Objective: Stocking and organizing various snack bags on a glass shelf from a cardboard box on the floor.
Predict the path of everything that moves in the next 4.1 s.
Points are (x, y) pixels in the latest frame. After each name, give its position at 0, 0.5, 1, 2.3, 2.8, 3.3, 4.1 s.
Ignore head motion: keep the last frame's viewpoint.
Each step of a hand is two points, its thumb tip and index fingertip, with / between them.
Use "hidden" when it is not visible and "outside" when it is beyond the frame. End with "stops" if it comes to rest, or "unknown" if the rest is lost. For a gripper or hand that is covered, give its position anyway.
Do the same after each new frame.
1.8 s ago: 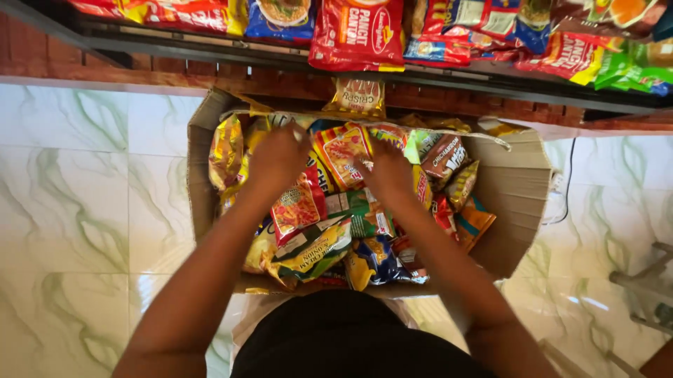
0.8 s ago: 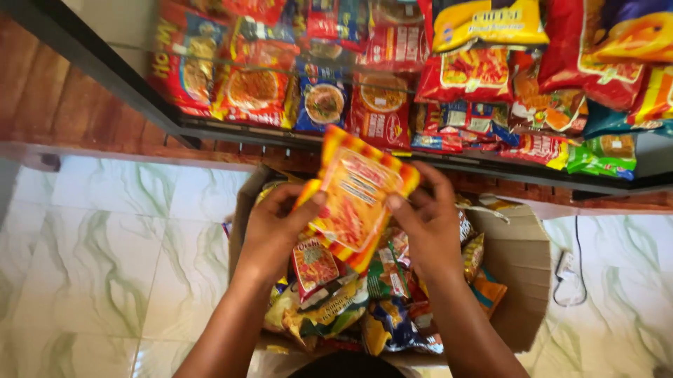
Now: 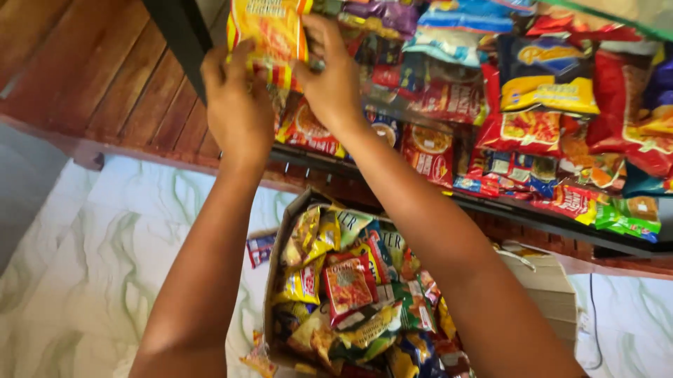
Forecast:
orange and yellow striped snack bag: (268, 35) outside hidden (266, 80) stops
red Oishi snack bag: (349, 288) (349, 288) (349, 288) (359, 176) (310, 9) outside outside
left hand: (260, 70)/(247, 37) (272, 35)/outside (300, 132)/(293, 117) (341, 194)/(313, 155) (275, 12)/(277, 1) (268, 8)/outside (266, 25)/outside
right hand: (292, 58)/(305, 11) (284, 34)/outside (333, 142)/(328, 128) (370, 179)/(396, 134) outside unknown

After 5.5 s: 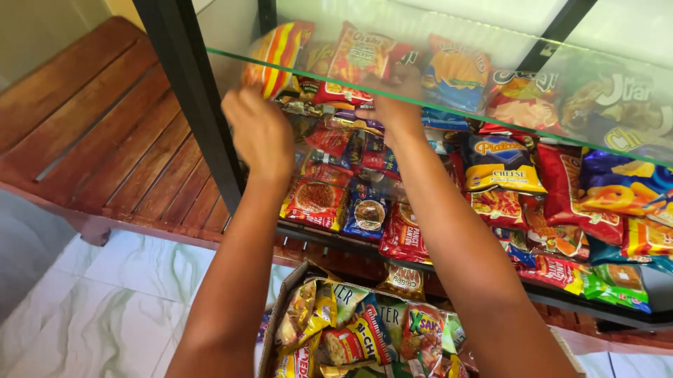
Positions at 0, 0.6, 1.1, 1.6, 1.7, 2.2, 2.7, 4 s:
orange and yellow striped snack bag: (276, 59) (294, 28) (307, 44) hidden hidden hidden hidden (303, 56)
red Oishi snack bag: (359, 63) (342, 45) (348, 56) hidden hidden hidden hidden (350, 63)
yellow snack bag: (321, 310) (321, 310) (321, 310) (321, 310) (321, 310) (320, 303) (354, 316) (411, 77)
left hand: (264, 103)/(255, 91) (305, 69)/(307, 20) (303, 89)/(306, 35) unknown
right hand: (364, 72)/(391, 64) (339, 49)/(368, 34) (339, 74)/(363, 54) unknown

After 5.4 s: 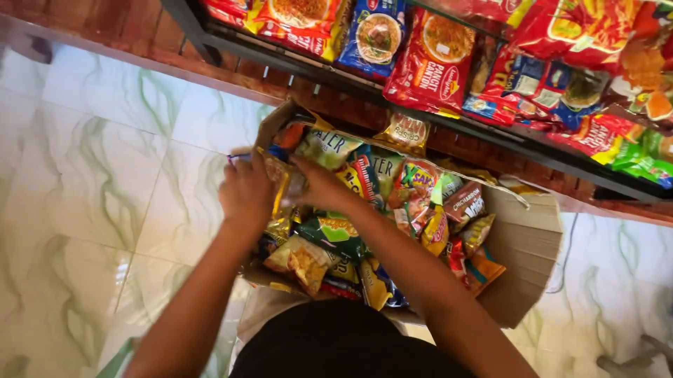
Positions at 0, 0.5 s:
gold foil snack bag: (279, 189) (324, 182)
left hand: (275, 180)/(256, 158) (302, 175)/(280, 147)
right hand: (284, 208)/(287, 161) (328, 202)/(334, 166)

